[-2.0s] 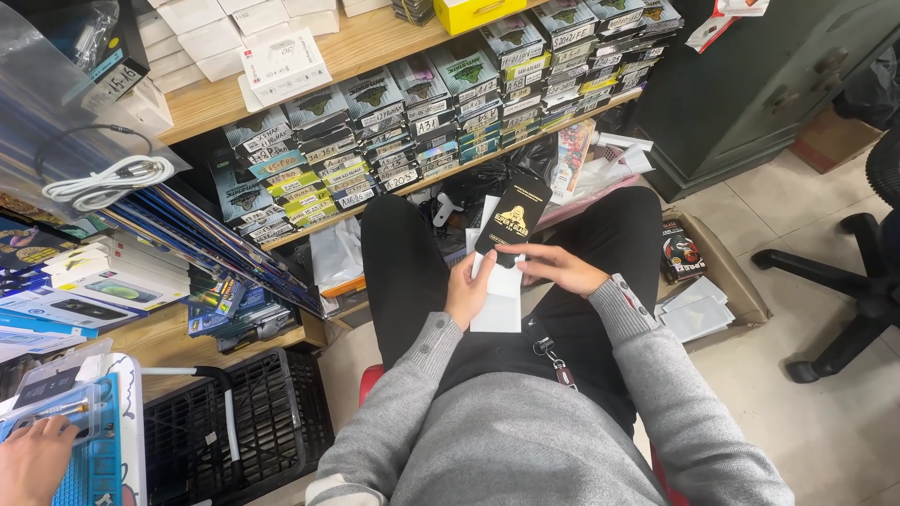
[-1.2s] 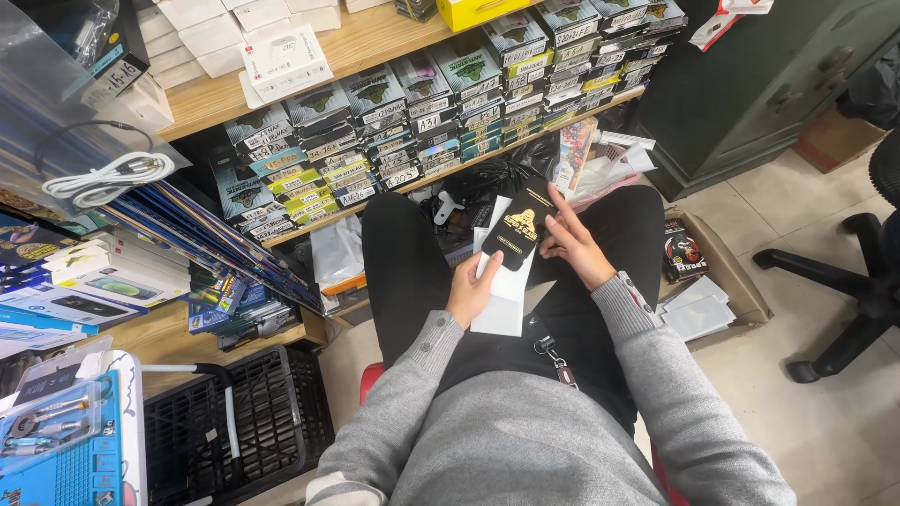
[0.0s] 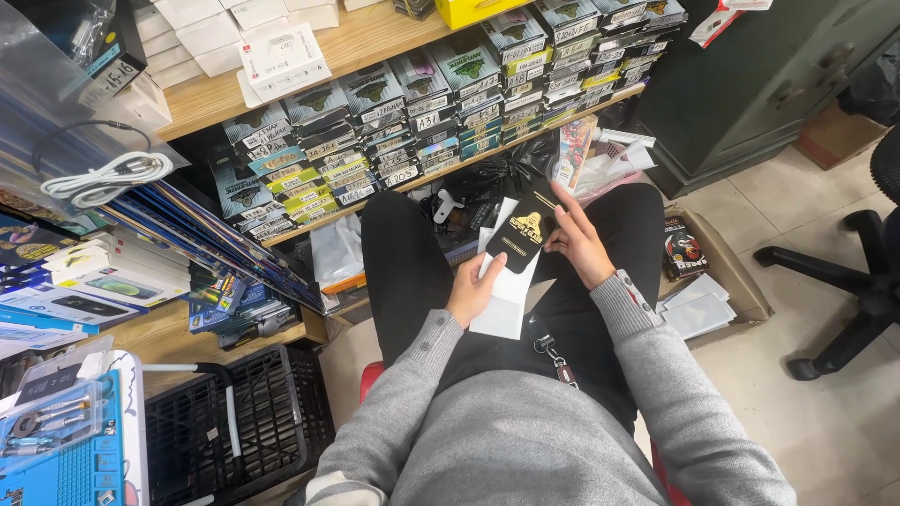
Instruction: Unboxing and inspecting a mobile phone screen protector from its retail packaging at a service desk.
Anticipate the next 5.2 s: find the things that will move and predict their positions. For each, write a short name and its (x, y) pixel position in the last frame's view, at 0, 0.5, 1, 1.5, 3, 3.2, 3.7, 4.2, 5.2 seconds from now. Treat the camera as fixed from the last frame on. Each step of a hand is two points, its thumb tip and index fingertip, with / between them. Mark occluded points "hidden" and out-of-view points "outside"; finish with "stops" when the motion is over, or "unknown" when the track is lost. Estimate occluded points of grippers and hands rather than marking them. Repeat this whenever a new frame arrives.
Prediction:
black screen protector with gold logo: (526, 226) (524, 227) (527, 226) (531, 235) (532, 245) (562, 212) (569, 204) (565, 210) (541, 222)
white paper sleeve: (503, 290) (504, 290) (505, 290) (506, 290) (512, 294) (517, 280) stops
left hand: (513, 252)/(510, 273) (509, 250)/(507, 274) (509, 254)/(507, 276) (516, 256)/(510, 281) (502, 250)/(508, 249) (507, 254)/(509, 254) (514, 260)/(513, 263) (507, 255)/(511, 256) (507, 254)/(510, 256)
right hand: (558, 207)/(551, 184) (520, 240)/(515, 204) (533, 227)/(503, 232) (579, 195)/(554, 183) (534, 226)/(533, 225) (574, 199)/(577, 201) (587, 198)/(590, 202) (574, 193)/(574, 196) (559, 213)/(565, 187)

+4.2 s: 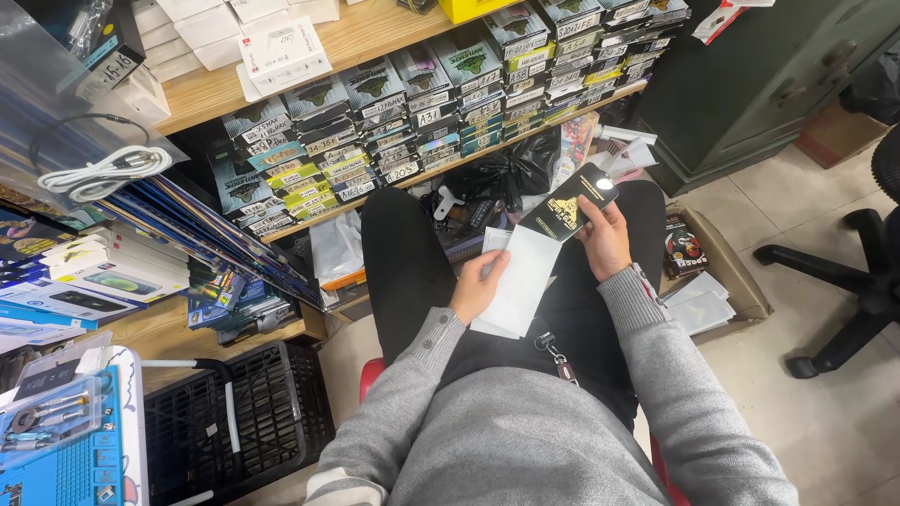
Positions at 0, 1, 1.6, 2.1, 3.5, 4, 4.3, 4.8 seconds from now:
black screen protector with gold logo: (567, 208) (543, 219) hidden hidden hidden hidden hidden hidden
white paper sleeve: (520, 281) (519, 280) (510, 270) (523, 226) (703, 309) stops
white paper sleeves: (494, 243) (492, 242) (480, 236) (499, 292) (500, 277) (509, 284) (498, 275) (507, 260)
left hand: (508, 253)/(512, 254) (508, 251)/(511, 253) (495, 243)/(498, 243) (509, 250)/(507, 248) (507, 257)/(513, 252) (501, 256)/(518, 241) (492, 249)/(494, 223) (478, 241)/(485, 219)
right hand: (576, 190)/(576, 193) (560, 210)/(567, 184) (532, 247)/(520, 221) (524, 251)/(520, 239) (717, 324)/(707, 350) (661, 191)/(644, 189) (512, 236)/(523, 222) (537, 220)/(538, 208)

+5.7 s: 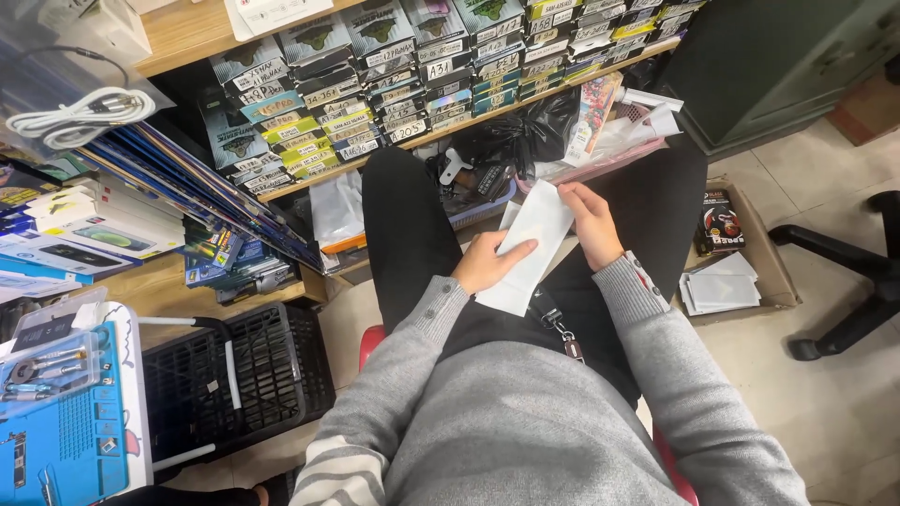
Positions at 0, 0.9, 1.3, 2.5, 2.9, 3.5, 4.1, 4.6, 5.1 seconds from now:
white paper sleeves: (529, 245) (535, 243) (522, 241) (515, 249) (508, 246) (519, 254) (517, 254) (518, 254) (523, 261)
black screen protector with gold logo: hidden (606, 168) (577, 184) (535, 185) (519, 177) (548, 195) (542, 190) (543, 188) (555, 205)
left hand: (540, 244)/(519, 264) (536, 241)/(519, 264) (513, 226)/(514, 252) (524, 216)/(518, 244) (510, 213)/(510, 236) (531, 224)/(526, 248) (528, 223)/(521, 250) (519, 225)/(513, 249) (537, 233)/(528, 259)
right hand: (565, 188)/(554, 198) (645, 156)/(632, 172) (615, 170)/(606, 180) (547, 201)/(543, 161) (523, 229)/(503, 210) (594, 173)/(568, 164) (537, 212)/(524, 182) (552, 203)/(529, 208) (591, 170)/(585, 142)

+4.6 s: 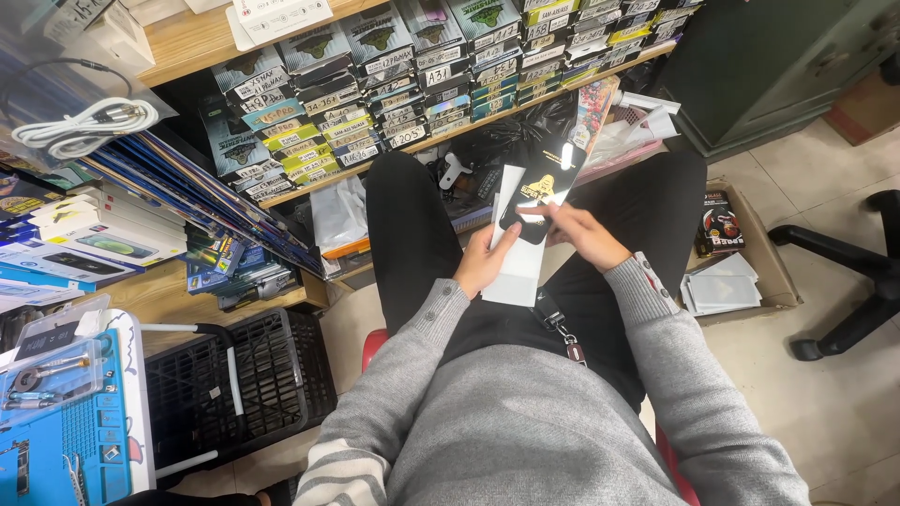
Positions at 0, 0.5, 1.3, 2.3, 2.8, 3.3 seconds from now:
black screen protector with gold logo: (541, 190) (554, 206) (549, 197) (544, 189) (549, 195) (539, 190)
left hand: (518, 227)/(512, 251) (536, 235)/(528, 260) (526, 232)/(518, 254) (520, 227)/(513, 253) (521, 233)/(513, 254) (522, 222)/(516, 249)
right hand: (551, 204)/(528, 210) (589, 171)/(583, 144) (541, 208)/(519, 209) (521, 233)/(503, 214) (574, 181)/(552, 160) (543, 206)/(539, 165)

